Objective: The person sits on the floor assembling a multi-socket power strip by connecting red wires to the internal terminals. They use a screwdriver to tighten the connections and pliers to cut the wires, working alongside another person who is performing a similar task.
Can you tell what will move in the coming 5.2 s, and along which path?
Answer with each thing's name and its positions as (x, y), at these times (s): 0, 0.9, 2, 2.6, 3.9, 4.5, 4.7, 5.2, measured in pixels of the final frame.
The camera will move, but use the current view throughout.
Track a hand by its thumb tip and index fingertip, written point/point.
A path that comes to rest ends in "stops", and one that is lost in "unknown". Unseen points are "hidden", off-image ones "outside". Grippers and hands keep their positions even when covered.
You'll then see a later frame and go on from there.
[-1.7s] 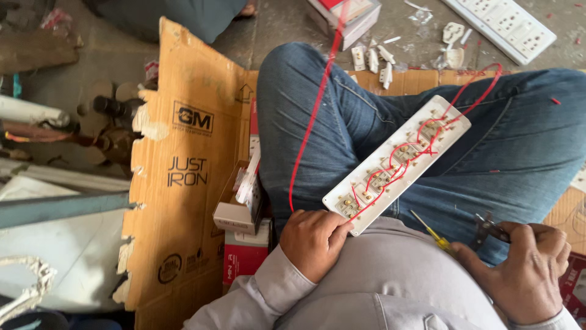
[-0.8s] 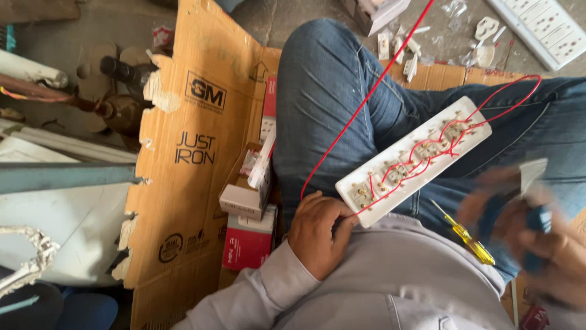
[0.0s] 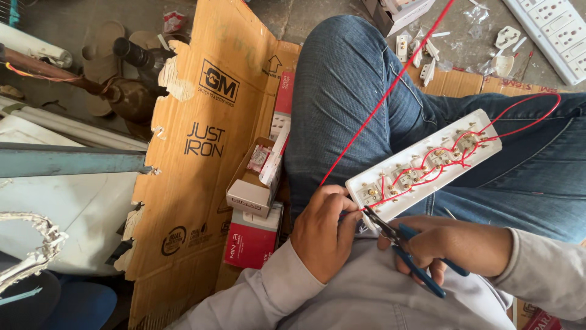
white socket panel with red wiring: (424, 166) (440, 157) (460, 167) (467, 161) (492, 176) (467, 174) (461, 172) (470, 174)
blue-handled wire stripper: (406, 248) (487, 222) (434, 207) (449, 209) (513, 213) stops
long red wire: (386, 93) (449, 82) (514, 47) (518, 51) (497, 40) (457, 50) (445, 61) (445, 49)
left hand: (359, 214)/(351, 207) (414, 213)/(416, 206) (443, 195)/(445, 187) (455, 207)/(411, 199) (420, 196)/(450, 192) (409, 195)/(404, 197) (399, 195)/(388, 209) (402, 201)/(412, 196)
right hand: (417, 259)/(382, 247) (493, 273)/(496, 198) (452, 235)/(461, 186) (454, 236)/(459, 198) (423, 202)/(409, 199) (412, 209)/(415, 205) (418, 205)/(431, 207) (410, 204)/(427, 205)

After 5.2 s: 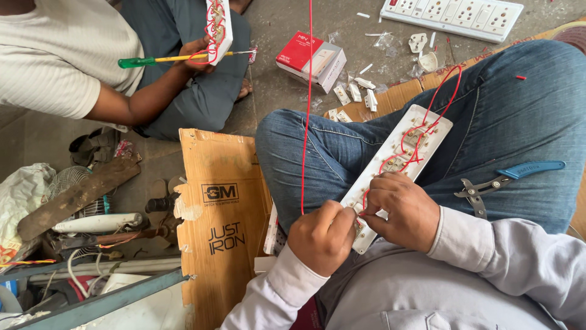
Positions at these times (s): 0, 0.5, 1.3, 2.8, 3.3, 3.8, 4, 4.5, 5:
white socket panel with red wiring: (394, 174) (395, 174) (392, 171) (394, 170) (392, 174) (339, 179) (345, 181) (338, 194) (335, 195)
small yellow screwdriver: hidden hidden hidden hidden hidden (434, 226) (429, 221) (371, 230) (369, 236)
long red wire: (309, 108) (351, 104) (330, 126) (307, 130) (317, 135) (281, 137) (296, 134) (304, 123) (306, 124)
left hand: (348, 221)/(348, 215) (342, 213)/(348, 203) (347, 220)/(350, 216) (352, 236)/(349, 231) (374, 251)/(324, 207) (324, 228)/(290, 196) (339, 219)/(305, 195) (336, 226)/(307, 201) (337, 228)/(307, 202)
right hand: (365, 219)/(376, 214) (360, 217)/(368, 212) (366, 222)/(363, 218) (363, 230)/(356, 224) (366, 237)/(364, 227) (440, 241)/(434, 220) (431, 230)/(428, 212) (386, 235)/(363, 229) (387, 239)/(365, 237)

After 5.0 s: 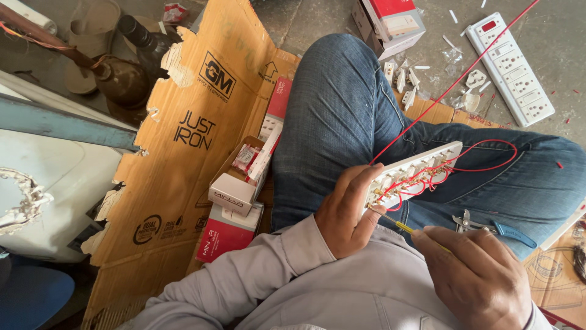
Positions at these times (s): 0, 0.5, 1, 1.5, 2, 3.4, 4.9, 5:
white socket panel with red wiring: (412, 176) (420, 173) (419, 175) (418, 174) (417, 185) (429, 225) (422, 219) (419, 218)
small yellow screwdriver: (417, 235) (417, 237) (423, 235) (423, 241) (404, 223) (464, 193) (456, 242) (456, 241)
long red wire: (454, 84) (464, 75) (466, 77) (461, 75) (557, 7) (493, 97) (534, 89) (529, 84)
left hand: (378, 208)/(375, 164) (390, 214)/(391, 170) (388, 211)/(389, 167) (388, 210)/(390, 167) (382, 217)/(383, 171) (457, 272)/(466, 244) (462, 238)/(454, 233) (460, 238)/(449, 233)
right hand: (433, 246)/(419, 235) (418, 249)/(427, 233) (440, 247)/(430, 232) (422, 255)/(434, 222) (418, 232)/(417, 239) (458, 210)/(455, 194) (452, 242)/(465, 246) (452, 243)/(462, 244)

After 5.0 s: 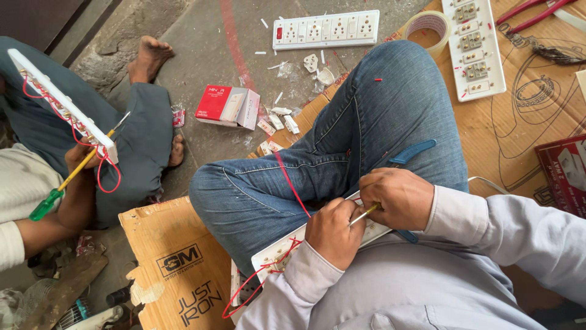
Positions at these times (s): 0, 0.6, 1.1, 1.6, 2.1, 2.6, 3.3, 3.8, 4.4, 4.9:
white socket panel with red wiring: (320, 237) (330, 237) (331, 239) (328, 231) (331, 233) (333, 232) (337, 237) (337, 237) (333, 235) (331, 235)
small yellow screwdriver: (369, 211) (374, 211) (376, 212) (381, 208) (381, 206) (381, 208) (383, 205) (379, 206) (388, 225) (388, 220)
long red wire: (261, 112) (251, 101) (286, 100) (306, 97) (275, 95) (255, 79) (293, 73) (299, 82) (287, 95) (272, 105)
left hand: (362, 212)/(355, 215) (365, 223)/(360, 211) (360, 215)/(359, 192) (354, 211)/(345, 173) (354, 214)/(350, 200) (361, 210)/(360, 208) (363, 210)/(372, 200) (359, 213)/(368, 207) (360, 211)/(360, 205) (361, 222)/(361, 212)

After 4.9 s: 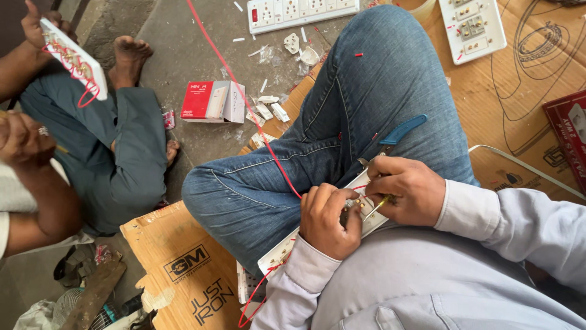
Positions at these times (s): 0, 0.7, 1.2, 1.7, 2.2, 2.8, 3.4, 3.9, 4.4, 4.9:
white socket panel with red wiring: (326, 225) (332, 224) (328, 228) (323, 229) (329, 232) (338, 218) (328, 210) (366, 152) (380, 141) (373, 139)
small yellow screwdriver: (382, 203) (370, 202) (371, 200) (369, 195) (410, 172) (361, 184) (356, 174) hidden hidden hidden
long red wire: (245, 101) (253, 90) (259, 99) (255, 114) (272, 114) (263, 111) (249, 86) (226, 30) outside (214, 4)
left hand: (355, 209)/(353, 198) (353, 204)/(349, 205) (349, 205)/(348, 201) (344, 203)/(347, 195) (356, 202)/(358, 198) (363, 187)/(365, 181) (355, 181)/(360, 171) (351, 176)/(348, 176) (363, 176)/(361, 176) (366, 178)/(365, 176)
right hand: (375, 200)/(367, 195) (371, 203)/(364, 199) (370, 201)/(359, 195) (370, 197)/(359, 191) (437, 180)/(398, 168) (397, 195)/(361, 189) (383, 200)/(369, 188) (344, 198)/(342, 188) (340, 198)/(336, 189) (338, 194)/(333, 187)

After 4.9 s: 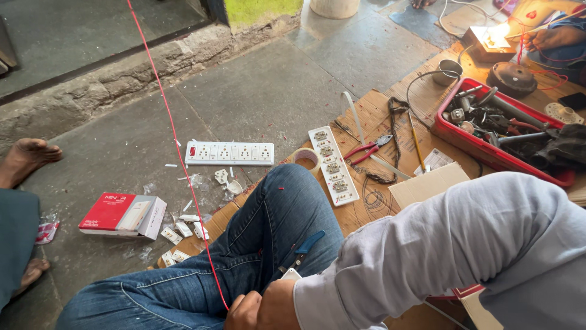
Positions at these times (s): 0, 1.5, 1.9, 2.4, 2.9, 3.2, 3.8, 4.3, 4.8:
white socket panel with red wiring: (290, 275) outside outside outside outside outside outside stops
small yellow screwdriver: hidden (327, 274) (317, 289) outside outside outside outside outside (285, 311)
long red wire: (180, 156) (123, 293) (173, 268) (198, 261) (174, 266) (175, 262) (191, 259) (183, 261) (191, 259)
left hand: (284, 315)/(283, 313) outside outside outside outside outside outside outside outside
right hand: (264, 326)/(259, 319) (319, 291)/(315, 273) (311, 298)/(303, 289) outside outside outside outside outside (277, 326)/(270, 321)

